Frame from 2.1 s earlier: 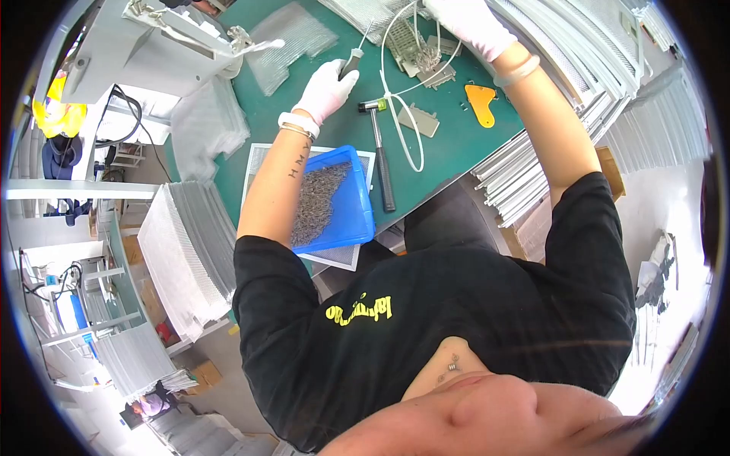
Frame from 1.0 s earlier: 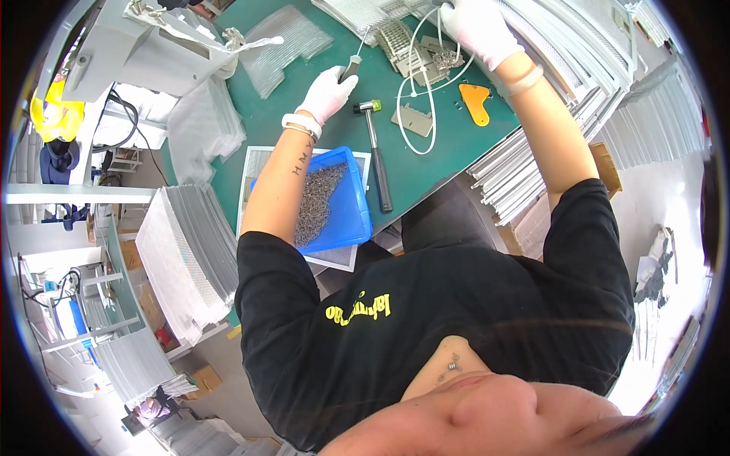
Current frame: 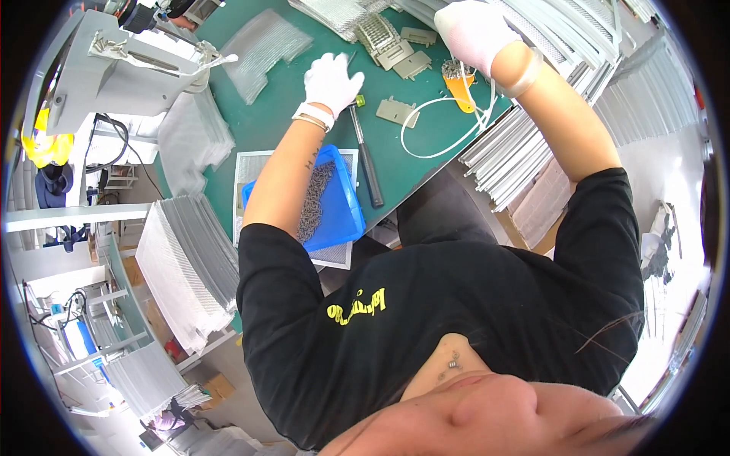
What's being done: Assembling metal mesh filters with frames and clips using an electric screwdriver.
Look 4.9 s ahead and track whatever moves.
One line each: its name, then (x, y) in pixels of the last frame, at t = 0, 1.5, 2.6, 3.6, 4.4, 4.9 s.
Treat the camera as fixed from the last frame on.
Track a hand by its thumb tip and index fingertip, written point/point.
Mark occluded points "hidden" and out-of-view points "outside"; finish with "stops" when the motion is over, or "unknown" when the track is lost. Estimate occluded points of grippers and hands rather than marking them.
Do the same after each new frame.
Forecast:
gray-handled manual screwdriver: (349, 63) (339, 82) stops
ring magnet with white cable-tie loops: (456, 71) (429, 48) (476, 78) (453, 84) (493, 81) (462, 56)
left hand: (357, 75)/(340, 64) (446, 61)/(436, 51) (471, 91)/(465, 68) (454, 107)/(444, 74) (486, 110)/(492, 79) (463, 85)/(447, 52)
right hand: (456, 31)/(457, 31) (483, 125)/(472, 108) (488, 162)/(479, 148) (478, 189)/(466, 180) (486, 193)/(473, 184) (488, 169)/(476, 158)

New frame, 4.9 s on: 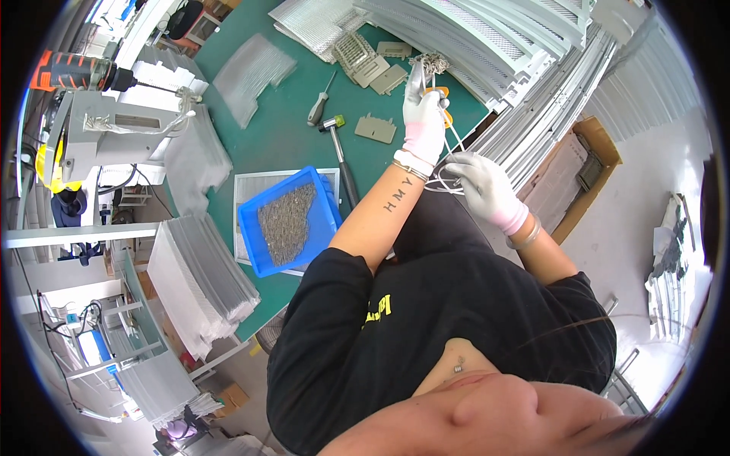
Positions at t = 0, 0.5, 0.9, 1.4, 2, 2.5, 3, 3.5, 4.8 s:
ring magnet with white cable-tie loops: (431, 65) (438, 64) (434, 91) (432, 130) (294, 235) (288, 231) (263, 247) (268, 242) (275, 245)
left hand: (437, 95)/(420, 62) (449, 97)/(452, 67) (438, 120)/(427, 86) (421, 174)/(417, 137) (278, 248)/(281, 228) (276, 233)/(290, 232) (249, 247)/(262, 243) (253, 243)/(266, 239) (261, 245)/(271, 239)
right hand: (467, 178)/(452, 168) (462, 181)/(448, 171) (467, 196)/(453, 185) (453, 134)/(455, 94) (307, 256)/(274, 223) (272, 214)/(283, 218) (266, 209)/(280, 196) (279, 195)/(272, 197) (293, 196)/(297, 193)

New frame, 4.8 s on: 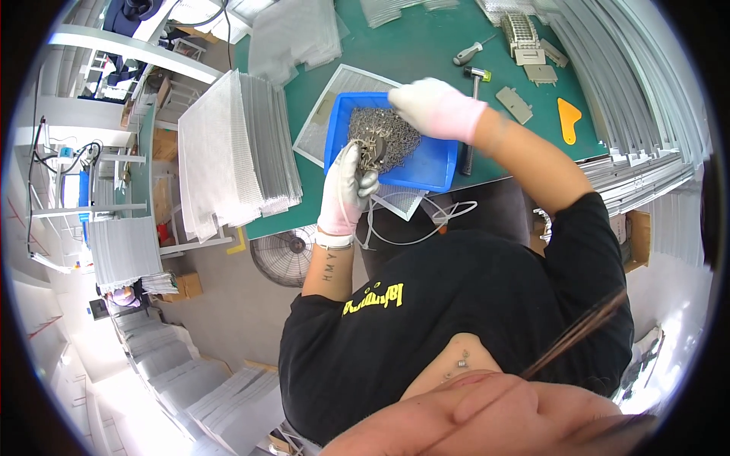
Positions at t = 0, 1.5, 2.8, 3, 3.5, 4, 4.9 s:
ring magnet with white cable-tie loops: (368, 153) (350, 160) (572, 89) (580, 96) (457, 165) (389, 144) (501, 90)
left hand: (353, 145)/(367, 145) (336, 154)/(348, 147) (575, 79)/(572, 84) (582, 86)/(578, 92) (450, 163)/(458, 146) (375, 130)/(374, 114) unknown
right hand: (408, 115)/(413, 116) (413, 86)/(411, 83) (580, 191)/(571, 183) (575, 192)/(570, 182) (505, 222)/(495, 159) (424, 137)/(419, 67) (487, 101)/(486, 70)

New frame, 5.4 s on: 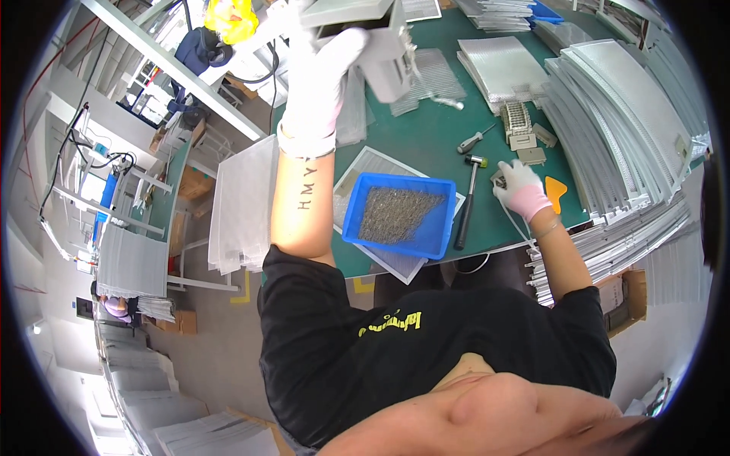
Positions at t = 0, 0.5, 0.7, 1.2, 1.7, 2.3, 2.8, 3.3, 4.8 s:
orange electric screwdriver with gray screw feeder: (371, 34) (361, 164) (369, 181) (365, 191) (364, 189) (364, 189) (368, 190) (372, 188) (353, 193)
left hand: (359, 39)/outside (378, 201)/(327, 118) (384, 216)/(339, 140) (378, 220)/(342, 155) (380, 216)/(345, 151) (379, 215)/(349, 152) (380, 217)/(352, 155) (379, 219)/(349, 155) (367, 216)/(335, 156)
right hand: (499, 182)/(501, 159) (396, 184)/(388, 181) (394, 184)/(391, 191) (401, 187)/(392, 201) (394, 187)/(387, 193) (391, 192)/(392, 204) (406, 188)/(396, 199) (413, 178)/(397, 187) (417, 197)/(409, 200)

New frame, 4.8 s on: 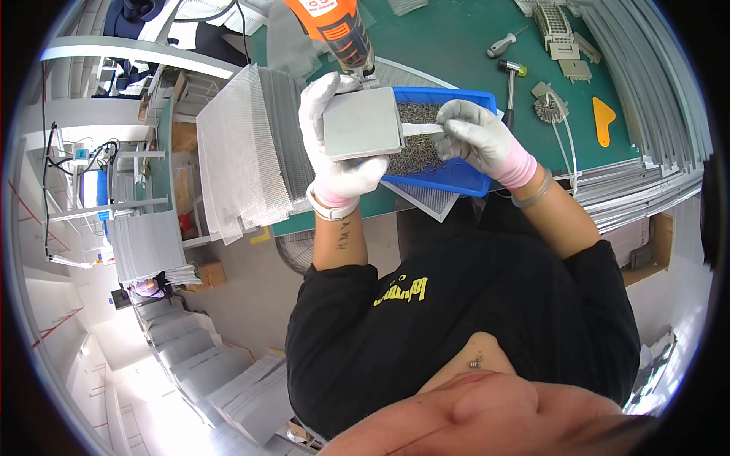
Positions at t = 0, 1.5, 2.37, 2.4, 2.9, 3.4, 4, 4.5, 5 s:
orange electric screwdriver with gray screw feeder: (362, 119) (395, 141) (383, 131) (383, 131) (410, 109) (414, 109) (409, 112) (397, 118) (396, 125)
left hand: (388, 155)/(326, 79) (391, 111)/(386, 107) (378, 108)/(372, 105) (377, 107)/(372, 105) (404, 92)/(393, 100) (409, 92)/(396, 101) (405, 96)/(394, 105) (385, 92)/(377, 100) (386, 98)/(381, 99)
right hand: (449, 119)/(438, 122) (436, 133)/(422, 123) (427, 114)/(430, 112) (426, 110)/(430, 110) (429, 103)/(434, 91) (421, 114)/(428, 104) (417, 120)/(416, 109) (440, 108)/(427, 102) (463, 172)/(442, 165)

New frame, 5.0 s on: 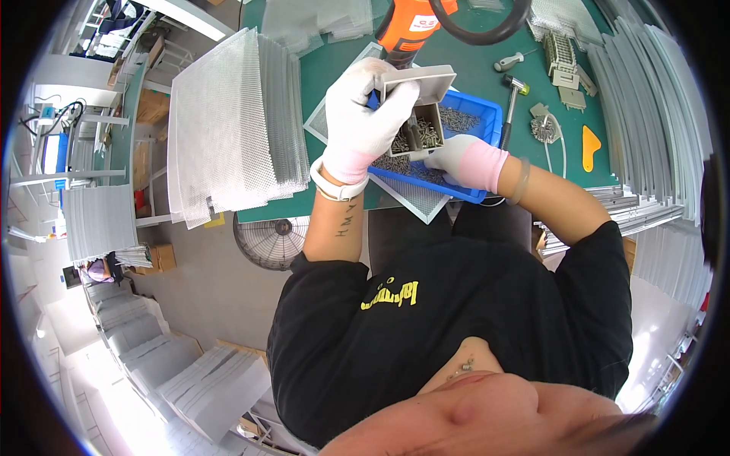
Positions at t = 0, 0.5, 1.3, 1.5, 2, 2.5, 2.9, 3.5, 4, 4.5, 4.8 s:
orange electric screwdriver with gray screw feeder: (415, 117) (419, 109) (433, 106) (431, 106) (430, 109) (431, 116) (434, 116) (439, 135) (432, 127) (445, 109) (442, 107)
left hand: (410, 88)/(403, 87) (415, 80)/(405, 79) (428, 79)/(411, 87) (427, 79)/(411, 87) (424, 87)/(409, 93) (426, 92)/(409, 97) (428, 93)/(412, 96) (439, 108)/(428, 102) (433, 99)/(425, 90) (448, 91)/(432, 94) (442, 85)/(427, 93)
right hand: (452, 177)/(431, 166) (474, 130)/(465, 117) (463, 124)/(446, 98) (470, 125)/(446, 100) (470, 147)/(443, 127) (455, 154)/(444, 125) (451, 157)/(441, 134) (453, 164)/(445, 156) (456, 151)/(453, 146) (467, 145)/(462, 132) (452, 146)/(451, 134)

